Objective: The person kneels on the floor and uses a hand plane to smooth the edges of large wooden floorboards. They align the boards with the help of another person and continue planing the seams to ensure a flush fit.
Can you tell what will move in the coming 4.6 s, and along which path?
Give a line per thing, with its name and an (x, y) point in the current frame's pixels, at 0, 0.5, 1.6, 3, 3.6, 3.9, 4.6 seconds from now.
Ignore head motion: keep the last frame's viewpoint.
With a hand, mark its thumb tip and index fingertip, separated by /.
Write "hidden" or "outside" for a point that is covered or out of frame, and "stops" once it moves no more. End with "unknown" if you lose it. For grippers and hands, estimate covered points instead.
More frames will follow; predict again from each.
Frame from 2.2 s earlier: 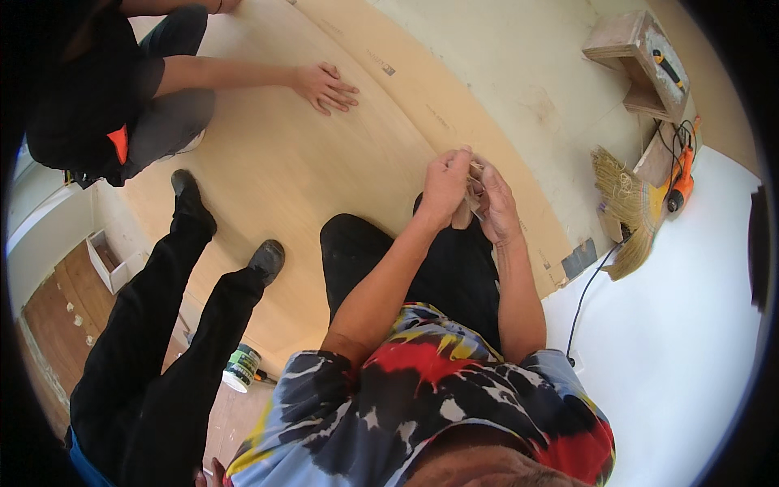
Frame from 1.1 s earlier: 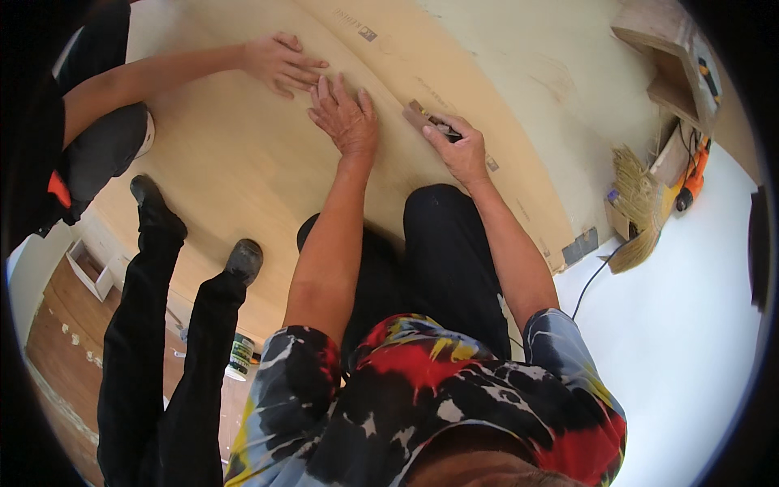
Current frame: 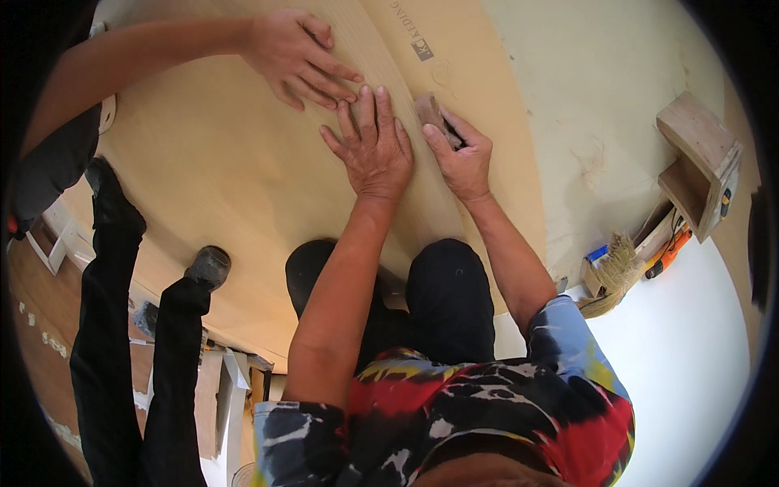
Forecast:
small wooden hand plane: (437, 121) (429, 110) outside outside outside (611, 115) (611, 115)
left hand: (396, 127)/(381, 94) (396, 129)/(380, 95) (400, 134)/(389, 102) (416, 153)/(406, 122) (398, 147)/(379, 113) (408, 128)/(387, 95) (395, 117)/(367, 81)
right hand: (424, 131)/(438, 112) (418, 113)/(431, 95) outside unknown

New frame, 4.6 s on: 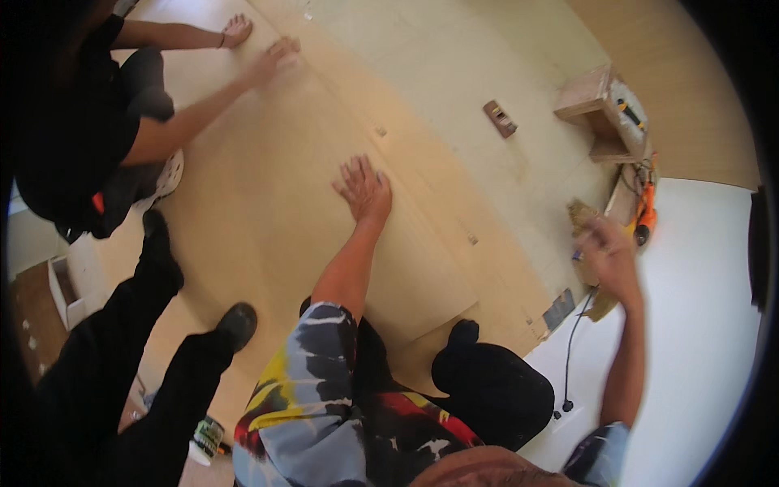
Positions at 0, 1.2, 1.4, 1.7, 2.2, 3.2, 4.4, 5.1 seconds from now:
large light wood veneer sheet: (274, 183) (333, 220) (324, 193) (296, 192) (262, 233) (264, 236) (299, 206) (254, 171)
long brown plywood planks: hidden (459, 259) (459, 259) (420, 233) (371, 194) (306, 118) (329, 110) (422, 191)
left hand: (380, 173)/(360, 155) (447, 269)/(449, 257) (420, 291)/(424, 280) (393, 330)/(401, 313) (386, 372)/(390, 356) (418, 354)/(420, 339) (435, 310)/(436, 300) (405, 244)/(406, 232)
right hand: (589, 235)/(591, 213) (476, 299)/(466, 293) (480, 289)/(479, 283) (462, 286)/(462, 285) (450, 281)/(450, 279) (371, 173)/(367, 176) (342, 149)/(347, 150) (412, 197)/(412, 185)

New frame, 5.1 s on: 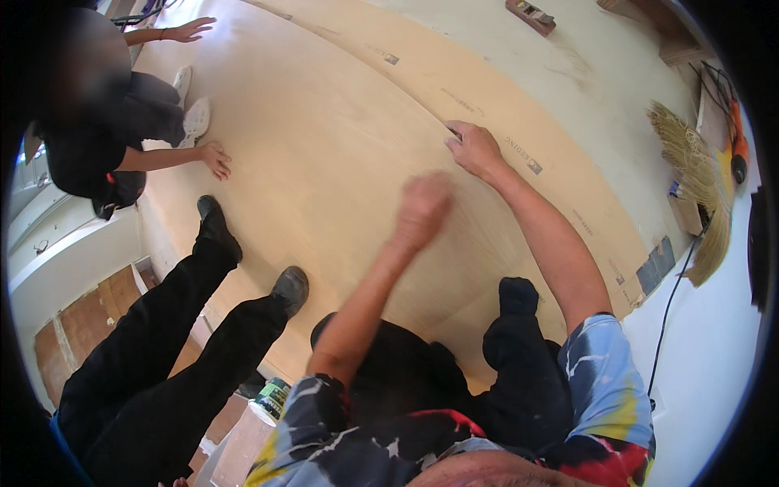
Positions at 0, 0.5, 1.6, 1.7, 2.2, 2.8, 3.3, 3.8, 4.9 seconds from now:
small wooden hand plane: (531, 15) (531, 15) (531, 15) (531, 15) (531, 15) (555, 23) (573, 30) outside outside
long brown plywood planks: (452, 129) (387, 79) hidden hidden hidden hidden hidden hidden hidden
left hand: (445, 201)/(445, 185) (331, 173)/(311, 168) (312, 73)/(301, 62) (308, 50)/(294, 41) (285, 35)/(273, 30) (289, 41)/(276, 36) (290, 47)/(275, 42) (300, 44)/(283, 38) (303, 46)/(287, 42)
right hand: (448, 141)/(448, 126) (384, 87)/(386, 85) (393, 88)/(398, 87) (395, 90)/(400, 89) (448, 99)/(458, 87) (557, 43)/(582, 23) (588, 59)/(605, 40) outside outside

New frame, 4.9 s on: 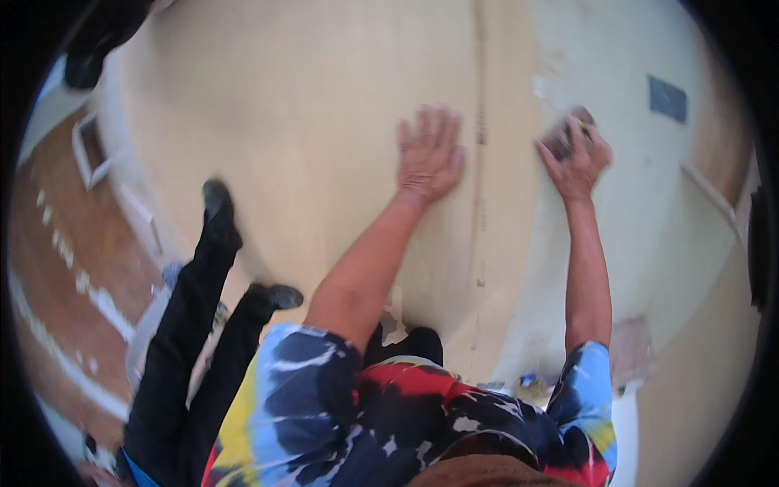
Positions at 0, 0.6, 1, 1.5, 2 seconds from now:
small wooden hand plane: (567, 134) (574, 140) (571, 137) (576, 131) (532, 142)
left hand: (461, 153)/(455, 117) (452, 160)/(449, 122) (447, 55)/(438, 19) unknown
right hand: (546, 147)/(572, 121) (538, 141)/(585, 130) (536, 145)/(582, 133) (551, 149)/(583, 140) (536, 149)/(544, 133)

